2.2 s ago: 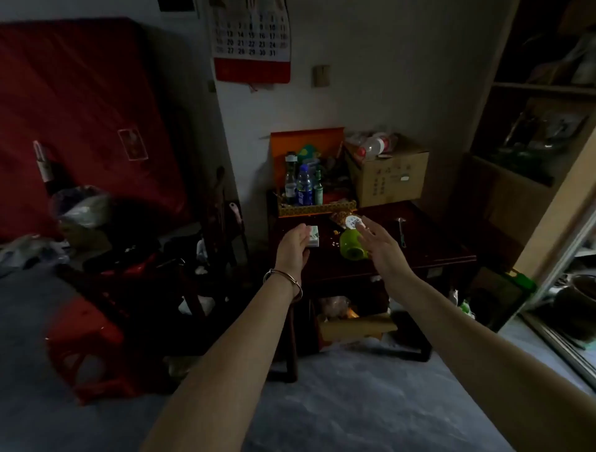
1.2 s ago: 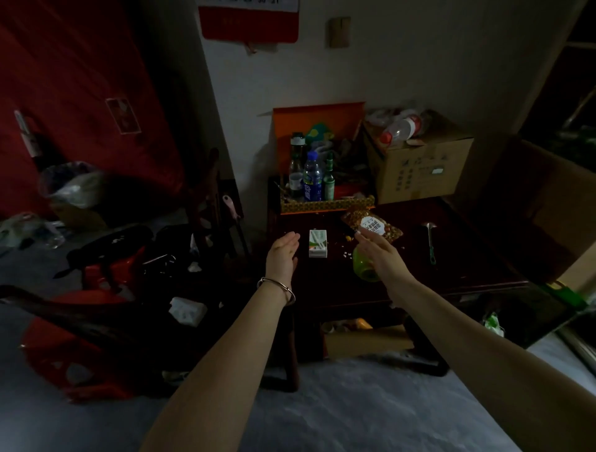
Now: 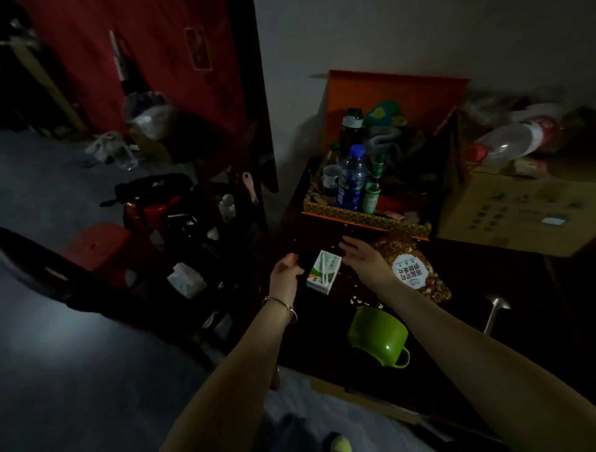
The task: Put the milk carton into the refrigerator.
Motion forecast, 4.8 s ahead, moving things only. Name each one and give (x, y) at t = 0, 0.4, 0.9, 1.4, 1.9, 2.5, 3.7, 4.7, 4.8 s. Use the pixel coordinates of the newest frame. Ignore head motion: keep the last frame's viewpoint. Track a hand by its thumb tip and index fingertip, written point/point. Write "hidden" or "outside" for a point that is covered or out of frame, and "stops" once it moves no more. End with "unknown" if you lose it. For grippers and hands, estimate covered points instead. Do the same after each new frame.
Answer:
small white and green milk carton: (324, 271) (323, 273) (322, 281) (322, 278) (326, 271) (329, 273) (365, 261) (509, 362) (510, 392)
left hand: (303, 273)/(297, 257) (318, 279)/(297, 264) (324, 284)/(316, 268) (328, 283)/(315, 261) (328, 261)/(325, 251) (331, 278)/(316, 253) (368, 262)/(364, 246) (502, 366)/(526, 348) (501, 395)/(532, 385)
right hand: (344, 260)/(343, 240) (334, 267)/(320, 247) (327, 283)/(308, 266) (325, 277)/(311, 255) (322, 274)/(329, 258) (332, 272)/(322, 244) (370, 259)/(369, 240) (514, 373)/(543, 346) (514, 407)/(549, 384)

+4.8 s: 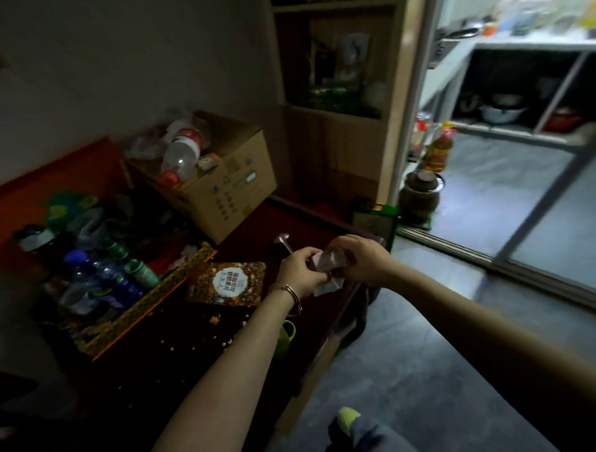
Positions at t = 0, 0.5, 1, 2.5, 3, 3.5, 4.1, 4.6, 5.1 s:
small white and green milk carton: (329, 270) (468, 349) outside hidden hidden hidden hidden hidden hidden
left hand: (325, 277)/(325, 257) (465, 359)/(468, 329) outside unknown
right hand: (333, 275)/(327, 249) (474, 359)/(481, 330) outside unknown

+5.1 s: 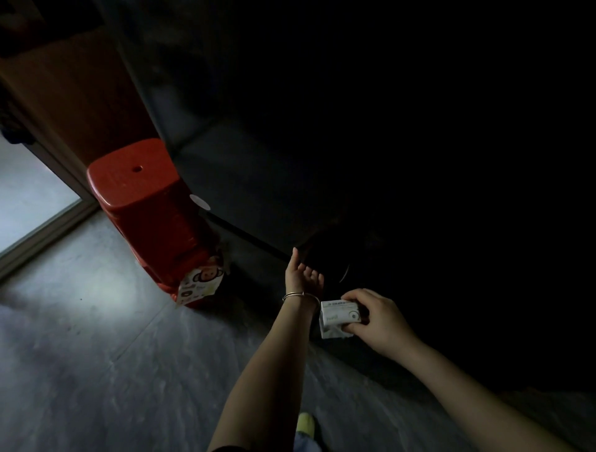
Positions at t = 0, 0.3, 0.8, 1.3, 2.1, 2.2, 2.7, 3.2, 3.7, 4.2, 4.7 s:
small white and green milk carton: (339, 318) (343, 323) (324, 357) (279, 410) (281, 413) (284, 411) (288, 393) (305, 301) (255, 129) outside outside
black refrigerator door: (256, 126) (259, 130) (269, 154) (180, 191) outside stops
left hand: (302, 246)/(316, 253) (308, 245)/(320, 254) (256, 283)/(265, 306) (230, 375)/(241, 360) (287, 434)/(277, 375) (287, 431)/(280, 370) (297, 405)/(288, 337) (303, 303)/(295, 244) (256, 123)/(247, 69) outside outside
right hand: (344, 327)/(341, 300) (347, 332)/(345, 305) (328, 367)/(324, 332) (285, 422)/(278, 384) (286, 426)/(280, 383) (287, 424)/(281, 378) (303, 390)/(308, 354) (315, 299)/(331, 259) (267, 115)/(278, 72) outside outside

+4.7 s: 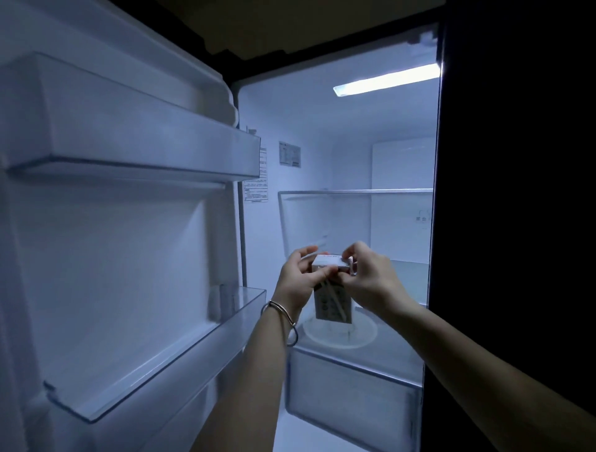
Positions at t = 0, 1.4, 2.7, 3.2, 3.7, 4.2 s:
small white and green milk carton: (332, 288) (332, 176) (344, 166) (343, 163) (340, 167) (340, 167)
left hand: (332, 268)/(319, 251) (332, 172)/(334, 158) (341, 165)/(339, 158) (346, 155)/(323, 142) (334, 178)/(310, 159) (315, 218)/(293, 180)
right hand: (335, 268)/(343, 258) (340, 156)/(341, 149) (342, 159)/(351, 152) (340, 147)/(354, 127) (321, 163)/(337, 137) (295, 191)/(320, 159)

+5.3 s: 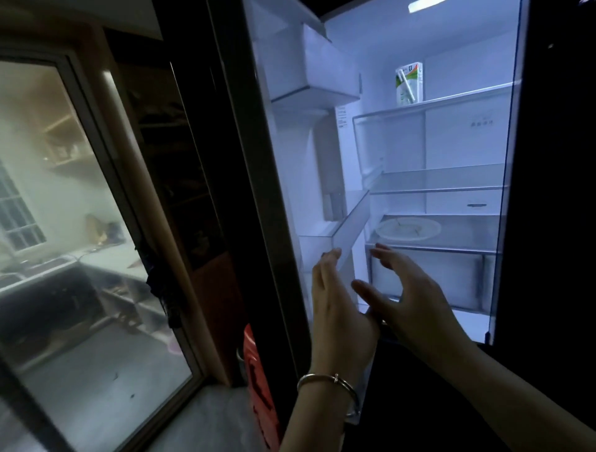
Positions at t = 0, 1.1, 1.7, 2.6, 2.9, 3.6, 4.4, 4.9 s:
black refrigerator door: (275, 200) (284, 226) (358, 224) (440, 201) (436, 189) (430, 177) (422, 175) (426, 180)
left hand: (379, 299)/(343, 244) (314, 339)/(253, 303) (369, 339)/(337, 314) (474, 292)/(459, 292) (480, 288)/(469, 282) (494, 268)/(481, 267) (504, 263)/(482, 253) (509, 266)/(483, 251)
right hand: (352, 283)/(367, 243) (300, 332)/(307, 313) (406, 321)/(405, 305) (490, 295)/(490, 289) (474, 267)/(480, 265) (485, 250)/(496, 263) (495, 240)/(516, 260) (496, 238)/(511, 258)

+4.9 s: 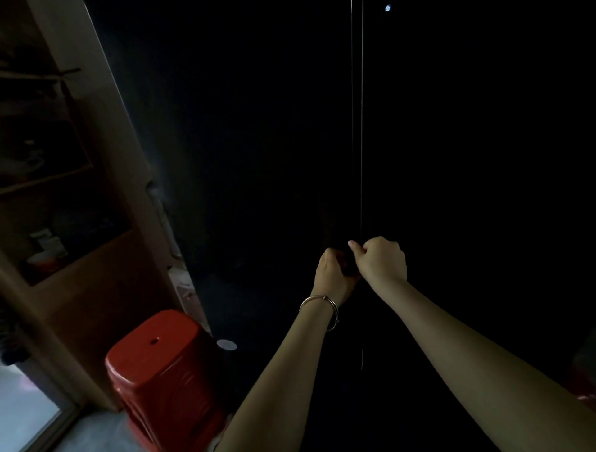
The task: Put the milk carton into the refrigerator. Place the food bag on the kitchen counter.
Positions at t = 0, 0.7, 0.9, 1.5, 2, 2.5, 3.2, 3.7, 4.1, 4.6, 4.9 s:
black refrigerator door: (256, 177) (262, 219) (262, 219) (262, 219) hidden hidden hidden hidden hidden hidden hidden
left hand: (364, 270)/(342, 253) (309, 311)/(289, 284) (258, 363)/(237, 328) outside outside unknown
right hand: (353, 239)/(365, 262) (314, 292)/(316, 277) (261, 341)/(263, 315) outside outside unknown

